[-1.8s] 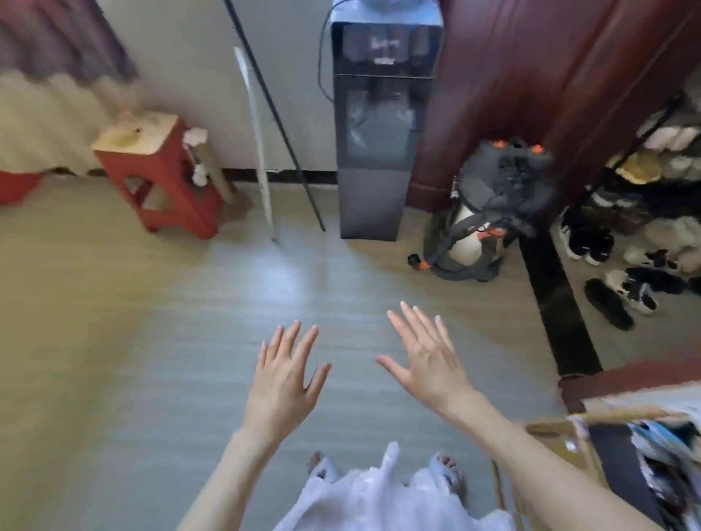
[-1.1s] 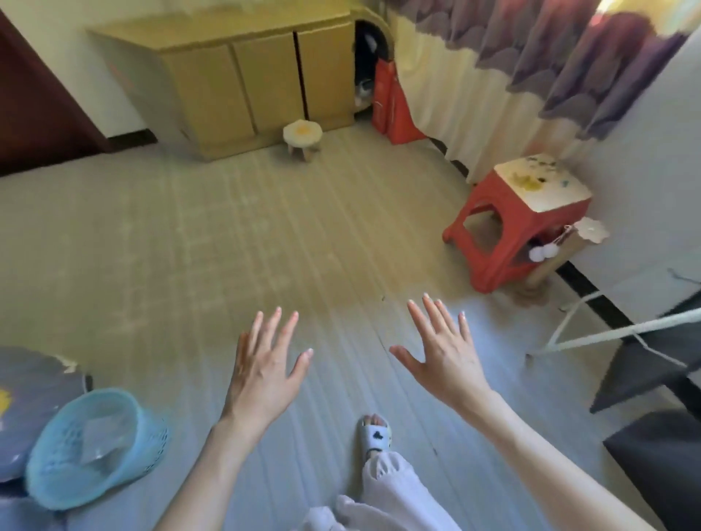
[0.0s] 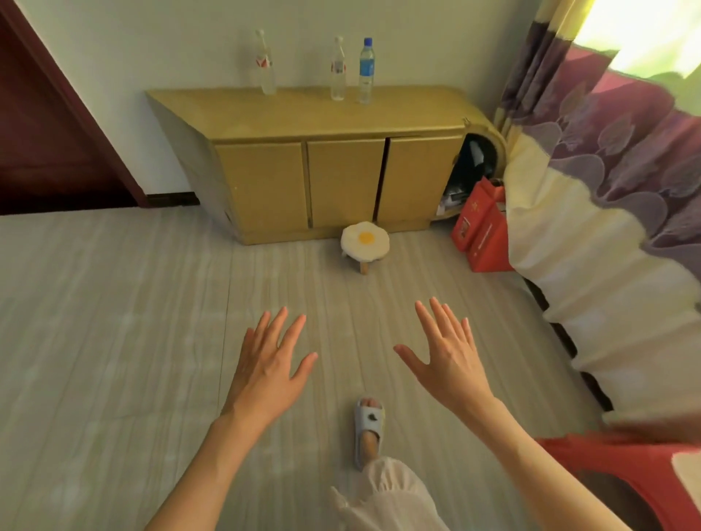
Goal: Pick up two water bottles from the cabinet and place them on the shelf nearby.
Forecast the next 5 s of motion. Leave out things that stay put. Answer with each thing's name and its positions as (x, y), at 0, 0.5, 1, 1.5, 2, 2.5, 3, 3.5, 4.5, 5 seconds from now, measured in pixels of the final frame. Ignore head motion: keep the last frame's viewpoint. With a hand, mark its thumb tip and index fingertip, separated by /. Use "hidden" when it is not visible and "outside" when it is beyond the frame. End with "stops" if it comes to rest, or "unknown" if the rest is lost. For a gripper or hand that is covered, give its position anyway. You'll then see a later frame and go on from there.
clear water bottle with white cap and red label: (265, 65) (265, 65) (265, 65) (265, 65) (265, 65) (270, 69) (299, 89) (354, 144) outside hidden
clear water bottle with white cap and red label: (338, 70) (338, 70) (338, 70) (338, 70) (338, 70) (337, 74) (337, 86) (360, 169) outside hidden
left hand: (311, 353)/(298, 309) (292, 154)/(276, 152) (253, 81)/(247, 81) (259, 51)/(254, 40) (264, 36)/(263, 23) (264, 47)/(270, 44) (300, 57)/(307, 56) (342, 116)/(353, 111) outside unknown
right hand: (396, 343)/(420, 294) (349, 155)/(360, 130) (303, 88)/(314, 72) (320, 49)/(328, 37) (330, 41)/(333, 31) (338, 56)/(337, 52) (340, 50)/(349, 46) (354, 128)/(372, 131) outside unknown

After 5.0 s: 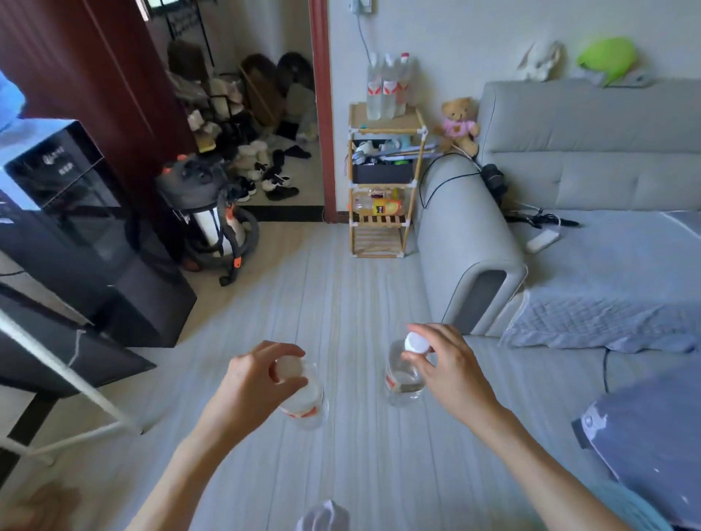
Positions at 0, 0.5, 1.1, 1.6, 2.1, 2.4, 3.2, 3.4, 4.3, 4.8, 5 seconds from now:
clear water bottle with white cap and red label: (301, 394) (347, 213) (373, 121) (379, 75) (380, 75) (382, 75) (383, 73) stops
clear water bottle with white cap and red label: (405, 372) (407, 212) (415, 117) (411, 73) (406, 72) (406, 71) (405, 68) stops
left hand: (303, 381)/(307, 357) (352, 201)/(355, 189) (375, 109)/(375, 101) (381, 66)/(381, 59) (383, 68)/(384, 62) (386, 68)/(387, 62) (385, 69)/(382, 63) (385, 68)/(388, 59) (380, 68)/(383, 62) stops
right hand: (407, 354)/(408, 330) (409, 194)/(412, 183) (416, 103)/(417, 98) (414, 62)/(416, 57) (408, 64)/(411, 60) (407, 66)/(409, 62) (406, 66)/(409, 63) (405, 67)/(406, 62) stops

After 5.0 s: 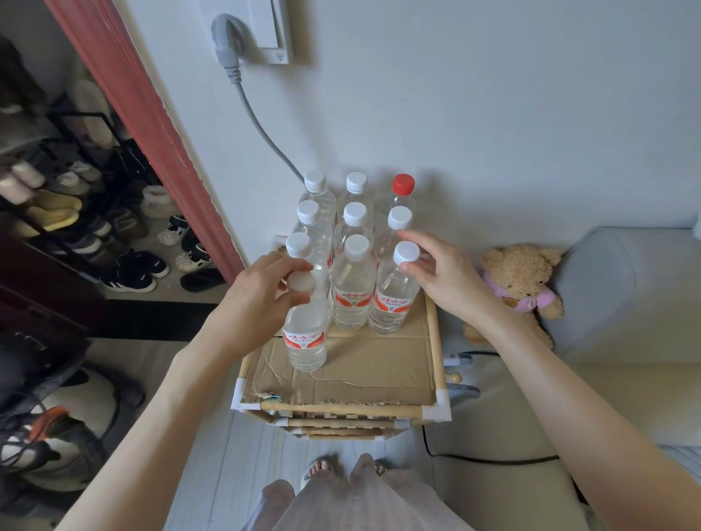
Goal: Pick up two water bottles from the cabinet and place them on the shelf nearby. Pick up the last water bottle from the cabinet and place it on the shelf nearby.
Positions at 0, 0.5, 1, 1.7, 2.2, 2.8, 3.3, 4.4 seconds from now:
left hand: (303, 294)/(312, 265) (318, 361)/(283, 320) (318, 353)/(297, 326) (321, 357)/(292, 329) (275, 488)/(229, 448) unknown
right hand: (401, 264)/(395, 233) (388, 320)/(411, 295) (387, 317)/(401, 298) (380, 325)/(405, 304) (342, 433)/(337, 373) outside unknown

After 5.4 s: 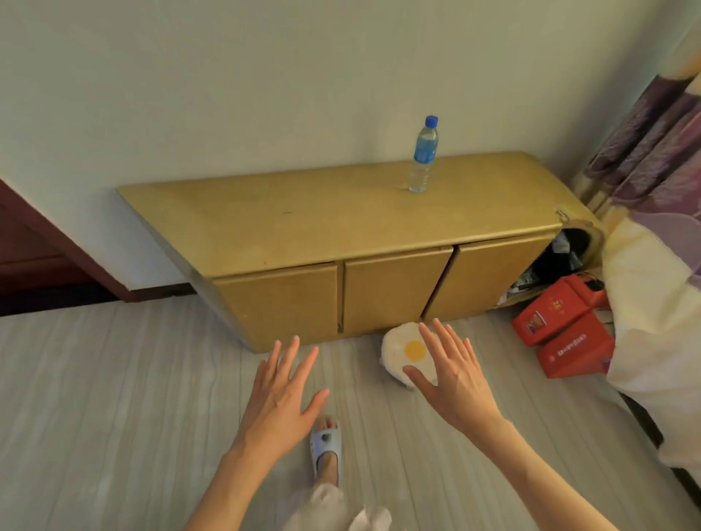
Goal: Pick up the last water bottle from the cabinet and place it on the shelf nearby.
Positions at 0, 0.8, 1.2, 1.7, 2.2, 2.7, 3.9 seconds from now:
water bottle with blue cap and blue label: (424, 155) (424, 155) (426, 151) (426, 164) (486, 288) outside hidden
left hand: (326, 390)/(313, 338) (354, 216)/(355, 192) (355, 225)/(354, 199) (355, 219)/(353, 205) (412, 236)/(432, 227) outside unknown
right hand: (405, 362)/(421, 318) (415, 180)/(430, 177) (416, 158)/(427, 150) (415, 165)/(430, 163) (473, 275)/(495, 292) outside unknown

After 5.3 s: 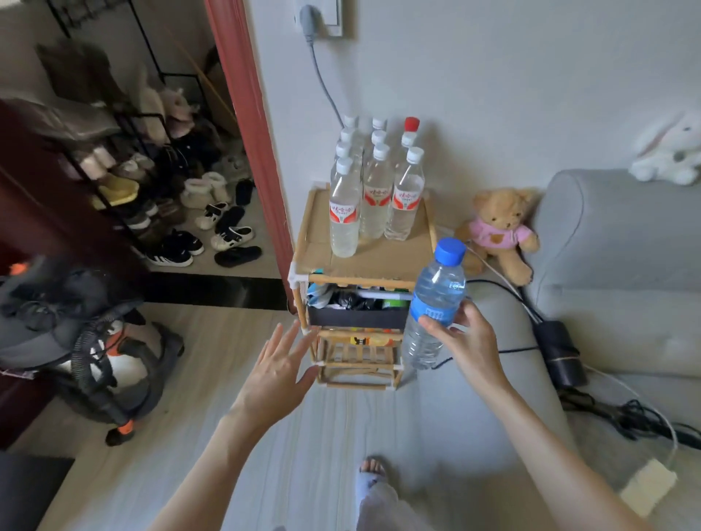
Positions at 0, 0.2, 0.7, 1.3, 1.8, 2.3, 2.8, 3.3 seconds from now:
water bottle with blue cap and blue label: (434, 307) (418, 244) (388, 209) (382, 209) (383, 207) (380, 205) (379, 211) (377, 214)
left hand: (318, 363)/(315, 321) (324, 310)/(319, 277) (327, 269)/(325, 257) (322, 287)/(324, 261) (323, 292)/(324, 262) (325, 284)/(324, 256) stops
right hand: (420, 321)/(435, 304) (406, 257)/(419, 240) (377, 218)/(390, 210) (378, 224)/(390, 208) (378, 218)/(392, 202) (379, 214)/(392, 197) (372, 225)/(387, 214) (373, 234)/(385, 218)

